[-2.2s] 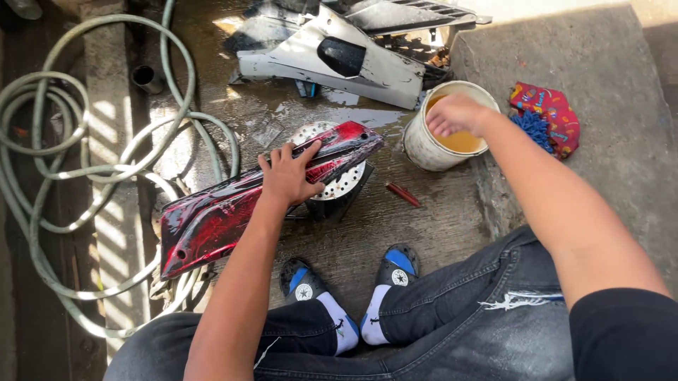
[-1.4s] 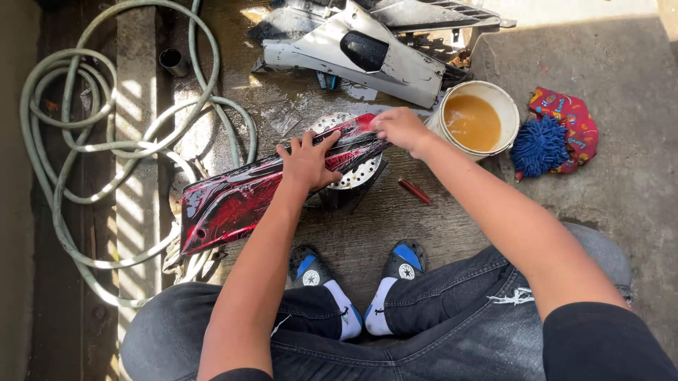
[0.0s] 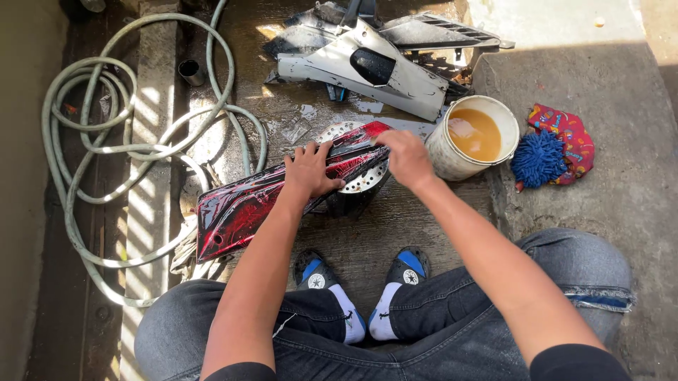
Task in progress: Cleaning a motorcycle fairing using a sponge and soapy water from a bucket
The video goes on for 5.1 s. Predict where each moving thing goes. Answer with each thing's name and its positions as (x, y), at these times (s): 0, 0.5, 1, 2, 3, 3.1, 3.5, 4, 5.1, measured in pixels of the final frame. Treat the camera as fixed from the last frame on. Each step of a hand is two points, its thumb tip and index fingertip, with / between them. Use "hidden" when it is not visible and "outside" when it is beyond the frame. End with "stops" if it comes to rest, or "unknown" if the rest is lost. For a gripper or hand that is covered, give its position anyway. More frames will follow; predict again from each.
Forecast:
small dark red scrubbing stick: (401, 156) (363, 149) (363, 151) hidden (366, 153) hidden hidden hidden hidden
left hand: (344, 182)/(329, 142) (336, 195)/(327, 144) (342, 189)/(321, 146) stops
right hand: (397, 145)/(376, 140) (378, 158)/(364, 149) (373, 159)/(362, 148) (359, 161)/(347, 161) (378, 156)/(366, 151) (365, 162)/(351, 161) (368, 163)/(355, 160) (350, 179)/(338, 176) (358, 174)/(354, 168)

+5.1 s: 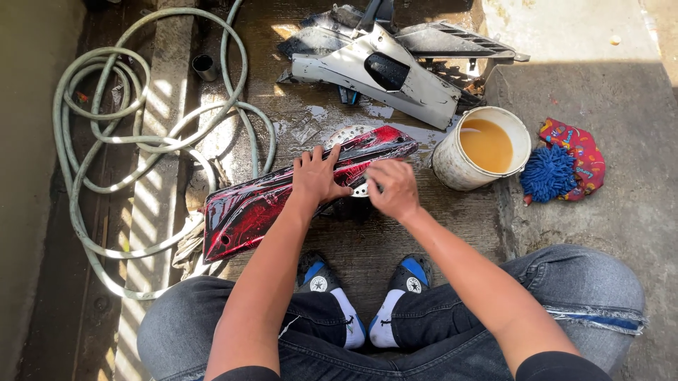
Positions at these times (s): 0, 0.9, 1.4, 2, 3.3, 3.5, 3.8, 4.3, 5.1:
small dark red scrubbing stick: hidden hidden hidden hidden (413, 145) (394, 154) hidden hidden (406, 157)
right hand: (368, 177)/(365, 171) (364, 181)/(357, 176) (371, 167)/(366, 160) (364, 173)/(358, 168) (417, 151)/(412, 144) (397, 157)/(391, 152) (394, 157)/(389, 152) (396, 160)/(390, 156) (408, 164)/(405, 156)

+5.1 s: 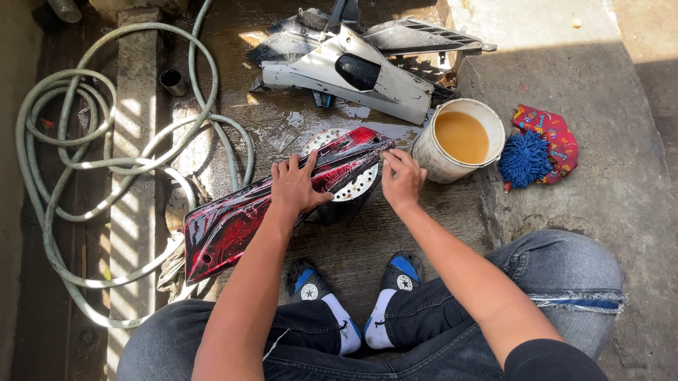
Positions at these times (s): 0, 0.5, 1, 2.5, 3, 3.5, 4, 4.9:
right hand: (386, 162)/(382, 155) (387, 158)/(381, 153) (377, 164)/(371, 161) (387, 150)/(380, 146) (383, 151)/(376, 146) (369, 158)/(363, 152) (372, 153)/(364, 150) (388, 154)/(385, 147)

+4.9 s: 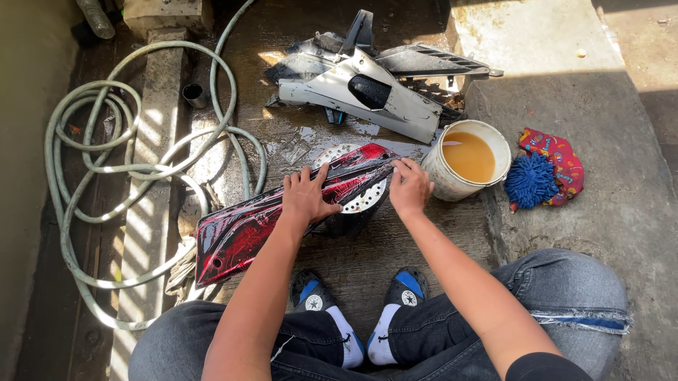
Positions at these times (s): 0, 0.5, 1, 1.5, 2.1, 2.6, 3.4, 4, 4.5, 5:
right hand: (397, 171)/(394, 164) (392, 170)/(384, 165) (388, 172)/(380, 168) (398, 168)/(392, 163) (393, 169)/(384, 167) (396, 168)/(389, 163) (397, 168)/(389, 162) (367, 187)/(358, 183) (369, 183)/(358, 182) (364, 187)/(355, 187)

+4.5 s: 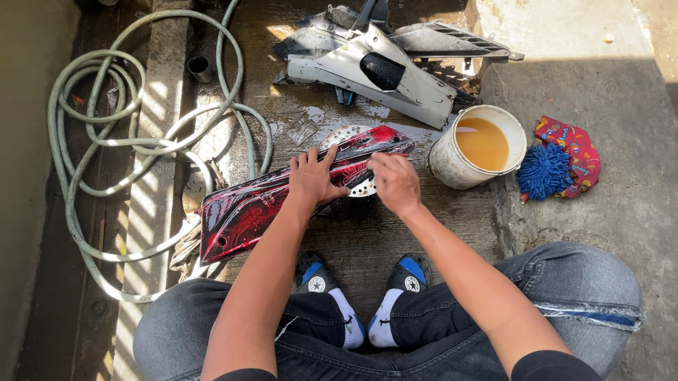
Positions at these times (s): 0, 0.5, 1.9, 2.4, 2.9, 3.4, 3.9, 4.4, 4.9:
right hand: (379, 166)/(367, 165) (373, 171)/(364, 170) (372, 166)/(365, 161) (360, 175)/(349, 167) (358, 182)/(340, 171) (371, 174)/(354, 161) (363, 181)/(341, 173) (371, 176)/(349, 168) (371, 176)/(351, 164)

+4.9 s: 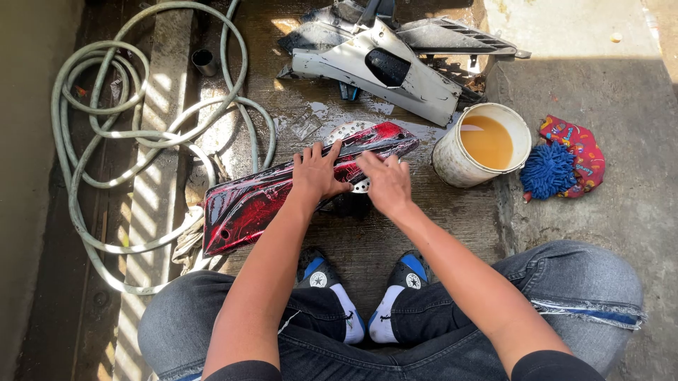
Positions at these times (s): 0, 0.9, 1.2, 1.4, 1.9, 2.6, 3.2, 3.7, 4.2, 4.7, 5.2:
right hand: (375, 173)/(355, 161) (382, 171)/(361, 165) (410, 162)/(390, 150) (398, 165)/(380, 153) (418, 160)/(403, 143) (361, 174)/(343, 161) (389, 167)/(371, 155) (414, 160)/(404, 142) (412, 163)/(405, 143) (386, 173)/(374, 160) (392, 171)/(379, 157)

